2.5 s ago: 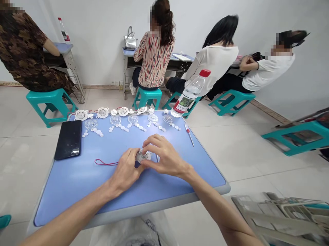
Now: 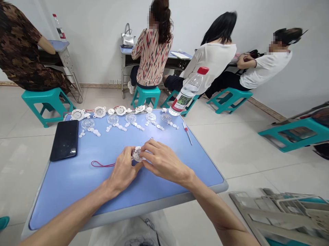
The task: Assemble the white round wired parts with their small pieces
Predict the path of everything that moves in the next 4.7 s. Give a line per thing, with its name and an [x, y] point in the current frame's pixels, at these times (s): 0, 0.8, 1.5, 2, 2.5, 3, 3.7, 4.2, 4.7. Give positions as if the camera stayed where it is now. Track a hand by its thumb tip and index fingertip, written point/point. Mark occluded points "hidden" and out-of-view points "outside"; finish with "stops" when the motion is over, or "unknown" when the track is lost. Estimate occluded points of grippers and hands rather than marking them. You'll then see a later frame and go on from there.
right hand: [144, 158]/[142, 159] [155, 149]/[151, 149] [184, 126]/[182, 125] [181, 128]/[179, 127] [180, 128]/[179, 128] [179, 128]/[179, 128] [180, 125]/[178, 125] [140, 162]/[139, 144] [138, 158]/[134, 150]

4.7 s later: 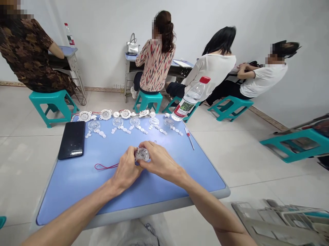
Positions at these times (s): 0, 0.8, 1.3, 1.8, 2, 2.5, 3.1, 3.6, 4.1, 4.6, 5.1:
left hand: [140, 162]/[140, 154] [141, 161]/[144, 153] [143, 159]/[144, 149] [143, 159]/[142, 151] [143, 159]/[142, 150] stops
right hand: [142, 160]/[139, 151] [144, 157]/[141, 157] [145, 157]/[140, 155] [144, 158]/[140, 156] [144, 157]/[140, 156] [144, 155]/[141, 155] [155, 142]/[151, 141] [171, 122]/[169, 122] stops

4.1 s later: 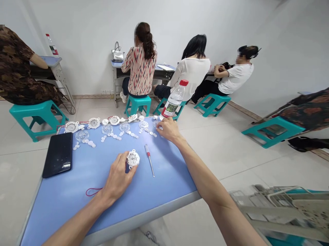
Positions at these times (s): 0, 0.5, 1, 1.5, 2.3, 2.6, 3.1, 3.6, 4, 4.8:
right hand: [158, 128]/[157, 128] [158, 128]/[158, 128] [159, 128]/[158, 127] [139, 150]/[139, 148] [134, 162]/[132, 162] stops

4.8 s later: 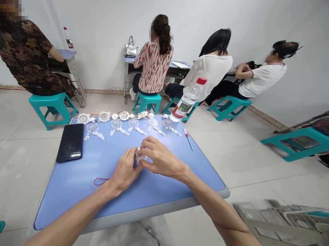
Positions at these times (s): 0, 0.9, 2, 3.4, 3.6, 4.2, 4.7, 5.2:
right hand: [141, 159]/[138, 157] [143, 159]/[137, 160] [141, 156]/[136, 158] [142, 153]/[135, 153] [142, 151]/[135, 152] [165, 124]/[161, 122] [166, 127]/[162, 126] [165, 127]/[161, 127]

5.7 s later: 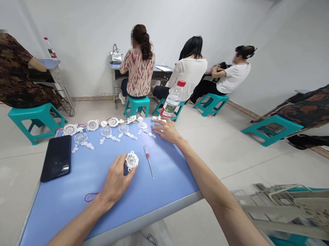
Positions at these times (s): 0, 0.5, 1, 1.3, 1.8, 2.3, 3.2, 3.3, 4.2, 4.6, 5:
right hand: [155, 131]/[152, 130] [157, 129]/[153, 128] [137, 161]/[132, 161] [136, 164]/[132, 162] [136, 164]/[131, 162] [137, 164]/[133, 165] [137, 164]/[134, 164] [137, 164]/[134, 164] [136, 165]/[132, 167] stops

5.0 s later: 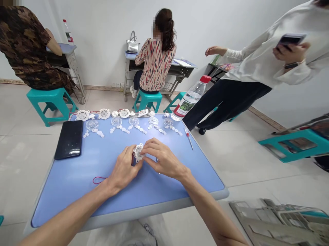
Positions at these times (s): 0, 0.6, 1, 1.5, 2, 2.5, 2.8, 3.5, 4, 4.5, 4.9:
right hand: [146, 157]/[139, 157] [144, 155]/[141, 155] [144, 153]/[141, 153] [144, 153]/[142, 150] [163, 128]/[162, 126] [170, 121]/[167, 121] [170, 124]/[164, 125] [167, 126]/[161, 128] stops

